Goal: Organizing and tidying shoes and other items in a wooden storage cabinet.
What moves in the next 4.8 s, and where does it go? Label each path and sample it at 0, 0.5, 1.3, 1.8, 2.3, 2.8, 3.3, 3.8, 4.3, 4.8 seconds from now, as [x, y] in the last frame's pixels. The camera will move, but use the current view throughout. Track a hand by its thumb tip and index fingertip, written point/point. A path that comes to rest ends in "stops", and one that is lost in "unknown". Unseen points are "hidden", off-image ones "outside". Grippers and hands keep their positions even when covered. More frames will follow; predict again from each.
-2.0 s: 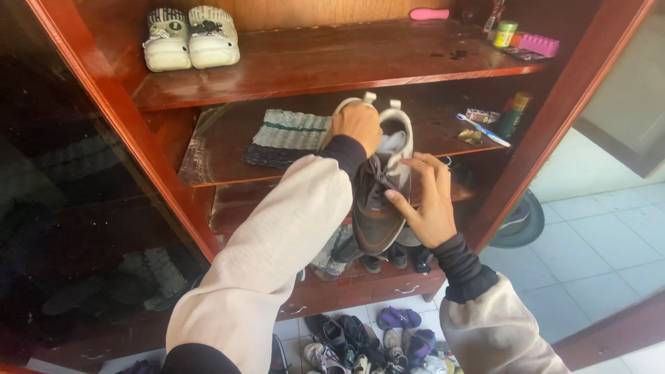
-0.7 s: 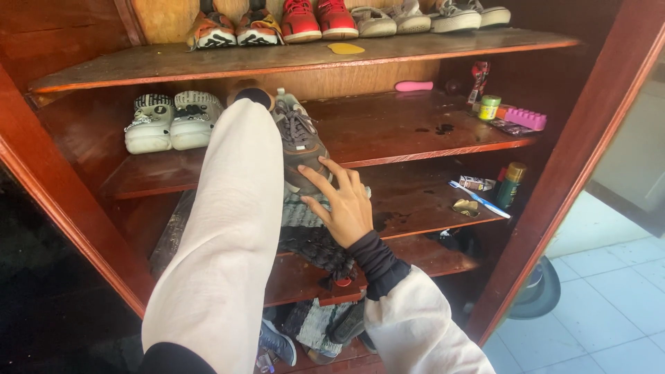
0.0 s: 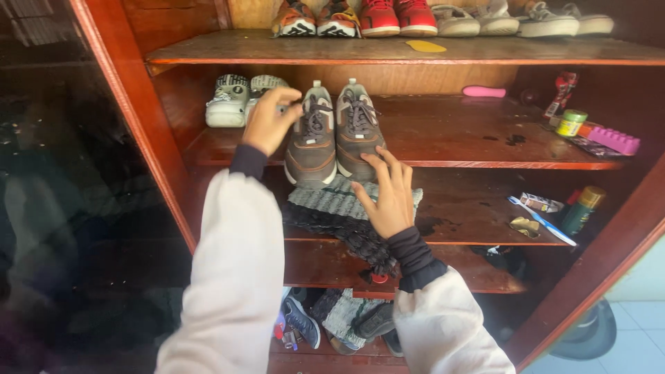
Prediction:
brown sneaker: [311, 140] [303, 129] [293, 109] [288, 102] [286, 100] [281, 97] stops
brown sneaker: [359, 135] [347, 126] [334, 105] [329, 103] stops
white clog with charms: [228, 103] [228, 103] [228, 103] [228, 103] [228, 103] [228, 103] [200, 93] [207, 95] [202, 98] [197, 107]
white clog with charms: [265, 89] [265, 89] [265, 89] [265, 89] [265, 89] [265, 89] [265, 89] [265, 89] [239, 94] [229, 103]
left hand: [300, 110]/[297, 97] [307, 183]/[303, 150] [301, 147]/[297, 123] [301, 140]/[296, 118] [301, 140]/[296, 118] [286, 128]/[271, 104] [241, 137]/[237, 92] [210, 131]/[215, 99] [206, 128]/[211, 100] [199, 130]/[205, 106]
right hand: [353, 185]/[366, 155] [358, 173]/[365, 146] [329, 140]/[344, 119] [329, 139]/[335, 111] [327, 141]/[337, 114] [325, 138]/[335, 114] [324, 139]/[329, 117] [293, 143]/[286, 120] [251, 116]/[247, 103] [241, 141]/[237, 111]

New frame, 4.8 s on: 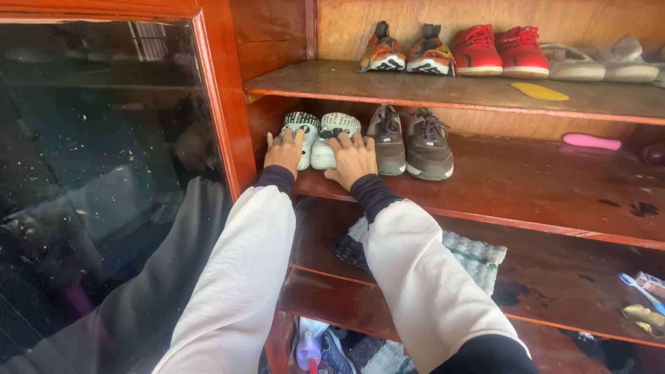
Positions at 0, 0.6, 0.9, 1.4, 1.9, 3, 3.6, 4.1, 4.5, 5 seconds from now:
white clog with charms: [334, 139] [349, 146] [349, 146] [349, 146] [349, 146] [349, 146] [349, 146] hidden hidden hidden
left hand: [289, 155]/[299, 135] [306, 162]/[314, 133] [374, 178]/[380, 150] [376, 168]/[383, 152] [373, 176]/[381, 161] [412, 238]/[418, 215] [443, 217]/[439, 180] [437, 371]/[447, 344] outside outside
right hand: [328, 172]/[330, 143] [358, 173]/[365, 141] [427, 182]/[433, 150] [429, 180]/[431, 156] [429, 189]/[430, 164] [478, 252]/[490, 225] [511, 309]/[528, 282] outside outside outside

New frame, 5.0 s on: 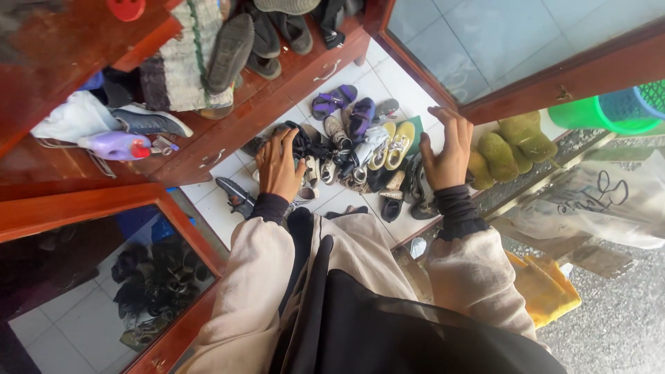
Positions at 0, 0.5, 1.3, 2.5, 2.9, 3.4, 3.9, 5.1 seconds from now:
yellow sneaker with white laces: [381, 145] [381, 145] [381, 145] [370, 172] [379, 151] [369, 130] [338, 137] [223, 168]
yellow sneaker with white laces: [400, 145] [400, 145] [400, 145] [394, 174] [401, 168] [402, 139] [376, 141] [287, 154]
left hand: [303, 162]/[295, 130] [328, 156]/[334, 135] [364, 180]/[368, 174] [363, 186]/[368, 183] [360, 182]/[369, 175] [364, 182]/[370, 174] [346, 192]/[352, 186] [279, 210]/[293, 194]
right hand: [426, 136]/[433, 111] [446, 151]/[452, 130] [384, 186]/[389, 171] [383, 196]/[383, 192] [388, 193]/[389, 191] [390, 189]/[389, 181] [372, 194]/[371, 190] [306, 219]/[295, 216]

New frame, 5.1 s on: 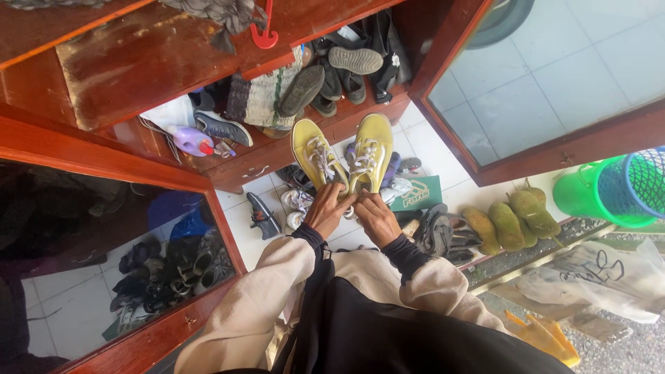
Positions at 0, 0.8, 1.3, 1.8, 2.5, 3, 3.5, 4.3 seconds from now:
yellow sneaker with white laces: [317, 158] [303, 136] [297, 139] [290, 121] [300, 46] outside outside outside
yellow sneaker with white laces: [371, 154] [342, 143] [335, 137] [332, 119] [343, 97] [351, 71] [314, 8] outside
left hand: [339, 205]/[355, 194] [313, 191]/[328, 181] [324, 201]/[322, 180] [311, 191]/[314, 169] [292, 126]/[301, 119] [254, 16]/[283, 11] [304, 6]/outside outside
right hand: [362, 215]/[357, 209] [334, 203]/[325, 194] [327, 203]/[315, 192] [325, 161]/[320, 145] [330, 101]/[310, 66] [325, 27]/outside outside outside

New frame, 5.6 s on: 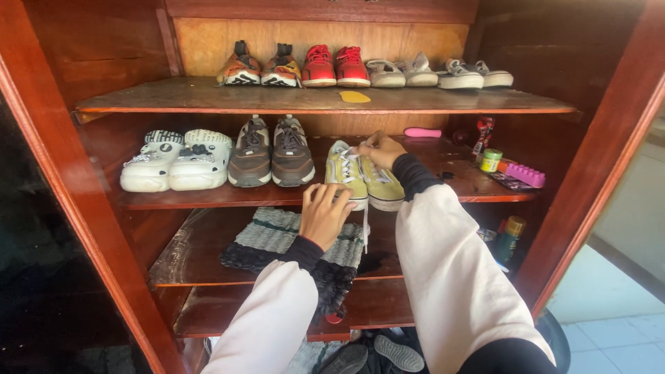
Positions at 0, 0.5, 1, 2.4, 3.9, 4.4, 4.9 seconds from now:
yellow sneaker with white laces: [381, 182] [380, 177] [376, 173] [363, 161] [355, 160] stops
yellow sneaker with white laces: [346, 176] [346, 175] [343, 172] [332, 161] [331, 156] stops
left hand: [354, 204]/[350, 194] [355, 208]/[350, 195] [353, 204]/[349, 191] [343, 189]/[336, 177] [335, 188]/[336, 177] stops
right hand: [355, 149]/[372, 147] [387, 213]/[392, 190] [388, 208]/[389, 188] [370, 186]/[372, 175] [342, 122]/[346, 116] [345, 139]/[345, 134] [366, 180]/[366, 166]

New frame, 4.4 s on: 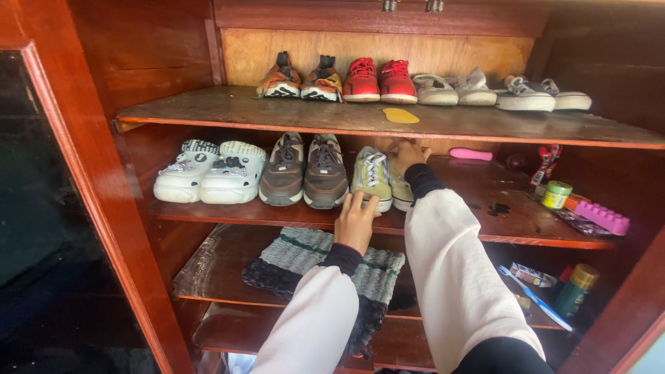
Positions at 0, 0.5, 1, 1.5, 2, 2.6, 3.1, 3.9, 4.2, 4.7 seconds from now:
yellow sneaker with white laces: [399, 181] [404, 185] [405, 185] [406, 186] [410, 189] [410, 189] hidden hidden hidden hidden
left hand: [377, 212]/[377, 202] [376, 217]/[373, 201] [377, 215]/[373, 201] [375, 213]/[373, 201] [375, 244]/[372, 222] [384, 345]/[387, 317] outside outside outside outside
right hand: [390, 157]/[390, 151] [413, 208]/[414, 193] [413, 218]/[416, 200] [410, 219]/[413, 202] [426, 266]/[433, 240] outside/[486, 371] outside outside outside outside

